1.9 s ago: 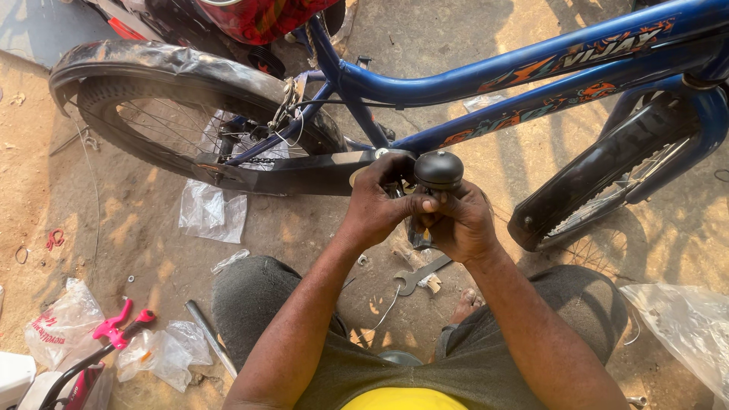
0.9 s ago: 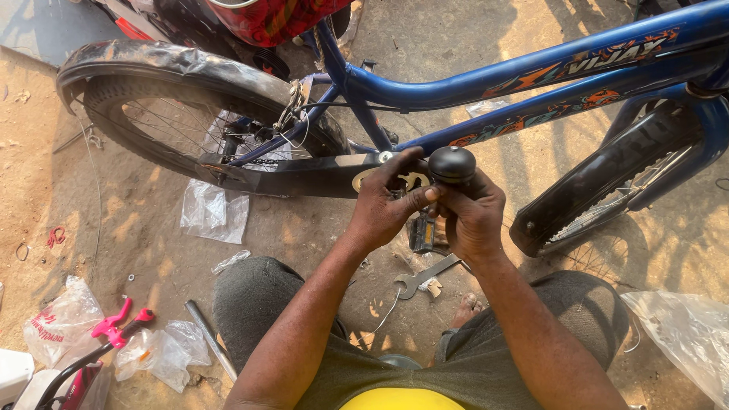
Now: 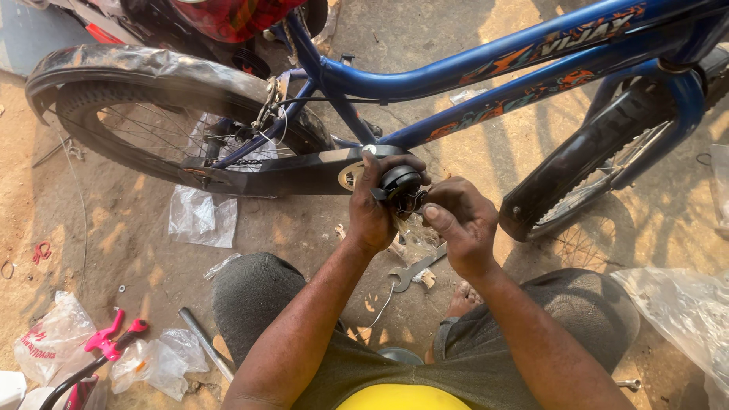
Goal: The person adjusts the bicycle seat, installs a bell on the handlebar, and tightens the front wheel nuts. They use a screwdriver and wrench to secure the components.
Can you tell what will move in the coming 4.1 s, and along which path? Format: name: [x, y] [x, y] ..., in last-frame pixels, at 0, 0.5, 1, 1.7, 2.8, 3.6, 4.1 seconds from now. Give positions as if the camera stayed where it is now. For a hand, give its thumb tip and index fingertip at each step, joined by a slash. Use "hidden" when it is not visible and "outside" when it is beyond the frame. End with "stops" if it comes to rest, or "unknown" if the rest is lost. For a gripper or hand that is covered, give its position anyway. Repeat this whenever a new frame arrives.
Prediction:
black bicycle bell: [401, 186] [429, 193] [421, 186] [433, 195] [424, 187] stops
left hand: [359, 154]/[416, 163] [397, 160]/[446, 178] [404, 172]/[427, 169] [417, 184]/[434, 176] [410, 177]/[424, 171] stops
right hand: [427, 209]/[430, 198] [460, 205]/[455, 199] [448, 192]/[444, 194] [462, 197]/[454, 195] [454, 190]/[444, 192] stops

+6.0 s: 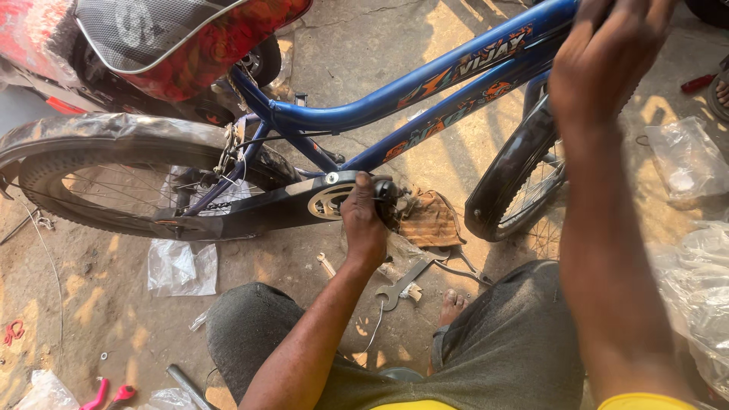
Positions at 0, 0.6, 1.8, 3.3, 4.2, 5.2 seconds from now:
black bicycle bell: [385, 194] [366, 196] [356, 203] [351, 198] [355, 199] [357, 199]
left hand: [361, 180]/[391, 184] [343, 183]/[363, 179] [331, 187]/[345, 186] [328, 189]/[343, 186] [332, 189]/[342, 184] [336, 189]/[341, 187]

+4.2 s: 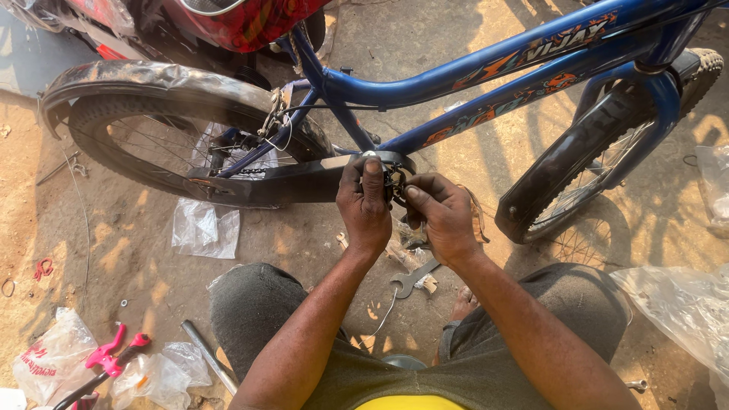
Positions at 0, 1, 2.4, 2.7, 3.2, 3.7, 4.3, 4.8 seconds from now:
black bicycle bell: [392, 182] [394, 183] [409, 193] [410, 193] [409, 192] [412, 197] [509, 180] [505, 196]
left hand: [372, 168]/[380, 165] [376, 168]/[379, 168] [401, 178]/[402, 175] [404, 177]/[403, 175] [402, 177]/[403, 175] [398, 177]/[408, 175] [515, 196]/[504, 152] [518, 213]/[506, 169]
right hand: [413, 189]/[407, 189] [416, 185]/[408, 189] [430, 180]/[419, 184] [432, 180]/[423, 184] [432, 180]/[423, 183] [436, 174]/[421, 184] [544, 186]/[532, 177] [530, 196]/[516, 193]

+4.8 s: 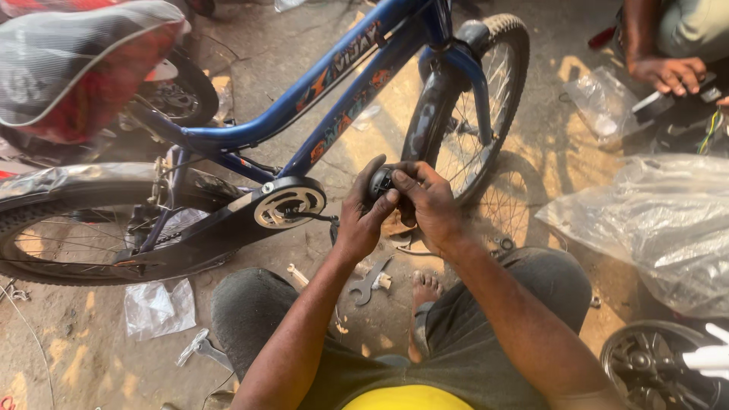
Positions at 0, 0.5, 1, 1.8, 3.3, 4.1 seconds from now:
black bicycle bell: [384, 182] [486, 158] [447, 164] [362, 169] [378, 180] [469, 214]
blue bicycle: [312, 146] [313, 143] [312, 148] [307, 157] [239, 192] [239, 190]
left hand: [394, 192]/[380, 159] [354, 109]/[338, 98] [184, 133]/[183, 132] [186, 118]/[178, 109] [62, 214]/[27, 227] [437, 155]/[431, 143]
right hand: [401, 175]/[395, 176] [498, 152]/[481, 146] [442, 132]/[430, 129] [349, 129]/[354, 143] [361, 147]/[361, 152] [432, 203]/[439, 200]

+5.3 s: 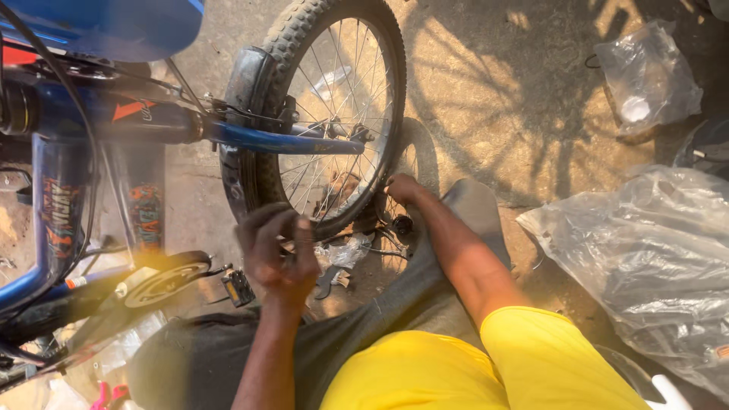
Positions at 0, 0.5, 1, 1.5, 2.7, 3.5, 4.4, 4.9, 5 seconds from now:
blue bicycle: [146, 222] [146, 222] [146, 222] [146, 222] [72, 246] outside outside stops
red-handled screwdriver: outside outside outside [568, 25] [315, 157] [282, 87] [308, 106] [283, 121] [293, 102]
left hand: [300, 220]/[294, 219] [385, 256]/[382, 251] [394, 232]/[391, 230] [369, 245]/[368, 241] unknown
right hand: [382, 186]/[383, 180] [549, 34]/[560, 36] outside [547, 31]/[549, 28] [358, 230]/[344, 160] [296, 166]/[292, 89] [339, 137]/[280, 122] [303, 150]/[234, 170] [285, 174]/[285, 96]

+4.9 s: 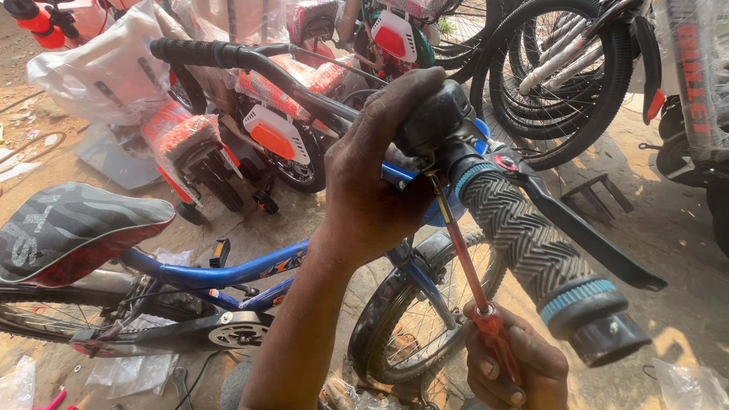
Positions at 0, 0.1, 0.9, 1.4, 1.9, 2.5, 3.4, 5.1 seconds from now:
blue bicycle: [273, 287] [273, 287] [355, 280] [310, 298] [339, 296] [263, 324] [296, 310] [296, 310]
red-handled screwdriver: [481, 303] [484, 295] [480, 299] [434, 325] [433, 312] [443, 303] [515, 311] [491, 315]
left hand: [455, 159]/[422, 90] [461, 156]/[422, 87] [444, 132]/[408, 81] [428, 286]/[436, 273] [458, 127]/[437, 83] [452, 132]/[457, 99] [444, 305]/[445, 290] unknown
right hand: [521, 333]/[468, 319] [487, 336]/[504, 297] [501, 348]/[496, 310] [451, 358]/[429, 320] [452, 352]/[431, 322] [460, 342]/[440, 311] [526, 343]/[548, 322] [506, 371]/[515, 328]

